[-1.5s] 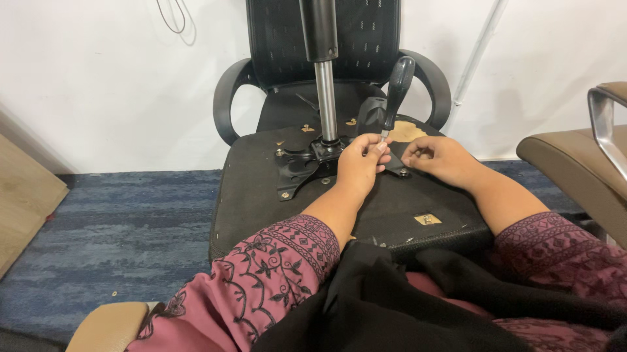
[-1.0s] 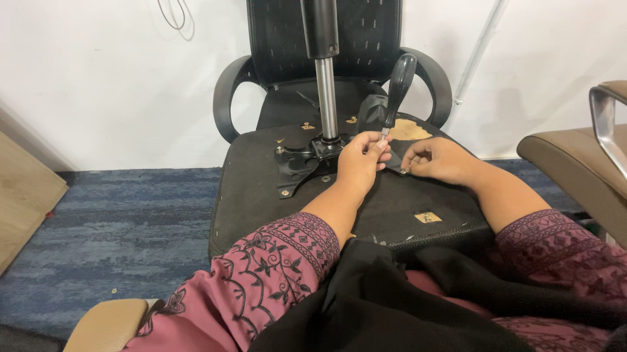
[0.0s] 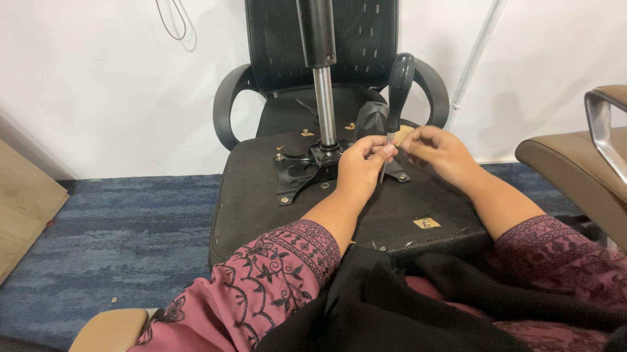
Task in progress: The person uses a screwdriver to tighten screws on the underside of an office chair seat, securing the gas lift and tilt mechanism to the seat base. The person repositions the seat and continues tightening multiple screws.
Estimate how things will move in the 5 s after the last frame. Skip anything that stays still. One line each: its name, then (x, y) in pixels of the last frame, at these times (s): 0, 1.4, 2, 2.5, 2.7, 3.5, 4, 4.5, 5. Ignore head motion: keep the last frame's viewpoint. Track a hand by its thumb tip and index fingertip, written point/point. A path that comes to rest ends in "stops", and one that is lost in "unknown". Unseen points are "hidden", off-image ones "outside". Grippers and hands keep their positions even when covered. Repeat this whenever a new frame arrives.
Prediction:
black-handled screwdriver: (395, 113) (396, 106) (400, 107) (402, 109) (404, 109) (408, 109) stops
left hand: (392, 148)/(393, 142) (399, 150)/(401, 133) (403, 152)/(404, 147) (407, 157)/(408, 149) (405, 157)/(407, 149) (407, 127)/(398, 119) (411, 143)/(405, 124) (413, 138)/(407, 123) (408, 138)/(410, 130)
right hand: (407, 144)/(404, 147) (394, 115)/(392, 108) (409, 108)/(396, 109) (397, 118)/(395, 105) (401, 115)/(395, 105) (409, 120)/(398, 113) (404, 128)/(411, 117) (420, 113)/(401, 109) (418, 111)/(395, 113)

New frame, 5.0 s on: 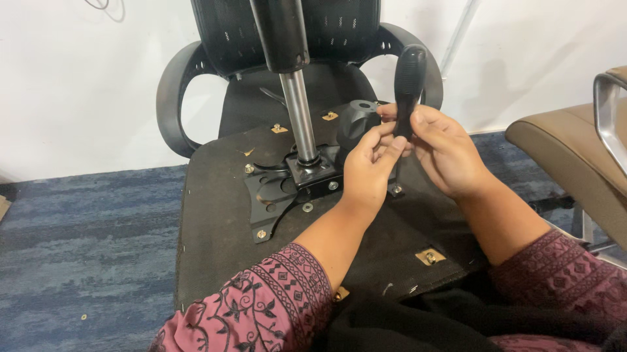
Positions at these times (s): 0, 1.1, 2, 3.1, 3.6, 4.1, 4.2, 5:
right hand: (417, 113)/(387, 113) (409, 117)/(391, 111) (410, 118)/(389, 114) (415, 116)/(393, 115) (415, 119)/(391, 118) (405, 122)/(388, 115) (414, 118)/(387, 116) (406, 124)/(395, 114)

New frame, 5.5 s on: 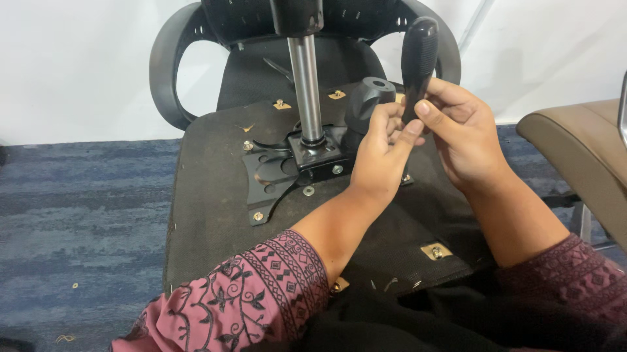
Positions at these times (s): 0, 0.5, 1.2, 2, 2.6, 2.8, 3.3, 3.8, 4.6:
left hand: (417, 122)/(412, 110) (403, 113)/(422, 107) (413, 121)/(417, 117) (404, 113)/(416, 105) (400, 114)/(414, 106) (412, 123)/(416, 106) (412, 124)/(417, 105) (420, 129)/(415, 110) (421, 129)/(419, 112)
right hand: (422, 104)/(408, 83) (422, 101)/(398, 94) (421, 103)/(423, 95) (425, 101)/(409, 91) (424, 100)/(405, 94) (439, 92)/(414, 81) (430, 96)/(414, 86) (413, 109)/(418, 90) (419, 106)/(423, 88)

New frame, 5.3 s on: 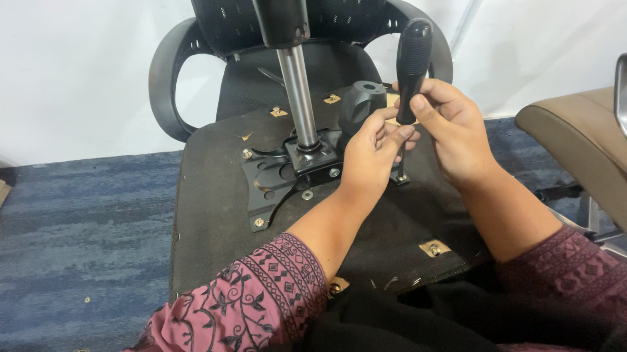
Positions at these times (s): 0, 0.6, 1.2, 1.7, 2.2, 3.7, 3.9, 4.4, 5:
left hand: (409, 129)/(406, 112) (402, 126)/(408, 110) (408, 126)/(407, 106) (410, 126)/(407, 107) (398, 120)/(408, 109) stops
right hand: (417, 99)/(400, 92) (411, 102)/(394, 95) (414, 100)/(396, 90) (411, 103)/(403, 91) (412, 100)/(388, 100) stops

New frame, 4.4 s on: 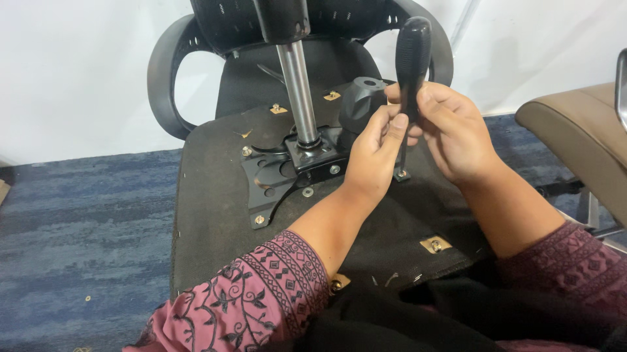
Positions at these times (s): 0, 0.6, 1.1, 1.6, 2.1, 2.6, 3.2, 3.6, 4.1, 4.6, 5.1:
left hand: (402, 116)/(414, 114) (398, 117)/(412, 112) (399, 120)/(410, 113) (397, 118)/(409, 111) (401, 116)/(411, 117) (393, 115)/(407, 118) (394, 115)/(407, 115) (400, 116)/(412, 110) (404, 121)/(409, 111) (400, 117)/(415, 111) (401, 117)/(397, 106)
right hand: (426, 91)/(395, 94) (413, 95)/(392, 96) (415, 94)/(393, 97) (415, 95)/(389, 98) (405, 102)/(397, 98) (407, 101)/(399, 100) (415, 91)/(390, 98) (424, 92)/(386, 94) (425, 86)/(399, 91) (412, 99)/(417, 93) (408, 99)/(400, 88)

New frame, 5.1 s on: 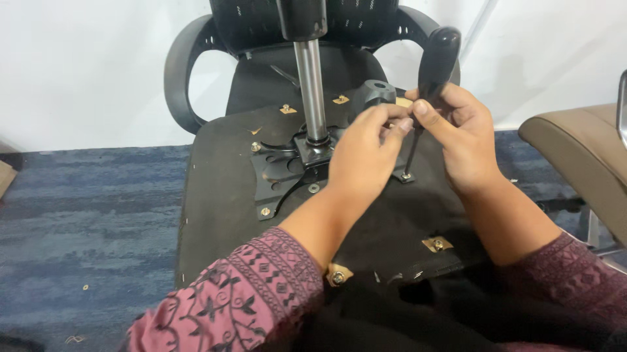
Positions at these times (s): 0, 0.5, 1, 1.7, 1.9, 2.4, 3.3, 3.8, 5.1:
black-handled screwdriver: (427, 96) (441, 95) (463, 92) (497, 119) (520, 166) (468, 124) (486, 138) (481, 144) (547, 154)
black chair seat with gas lift and tilt mechanism: (336, 190) (336, 190) (343, 184) (352, 189) (347, 187) (312, 177) (340, 200) (351, 206) (377, 182)
left hand: (410, 121)/(406, 110) (266, 96)/(266, 98) (211, 158)/(217, 173) (219, 149)/(229, 165) (215, 146)/(223, 161) (174, 172)/(187, 189) (204, 232)/(236, 241) (253, 292)/(268, 304) outside/(35, 339)
right hand: (418, 104)/(410, 94) (410, 96)/(427, 90) (430, 88)/(452, 62) (469, 126)/(489, 115) (489, 179)/(520, 154) (443, 134)/(466, 116) (455, 149)/(475, 132) (449, 159)/(466, 140) (502, 167)/(514, 218)

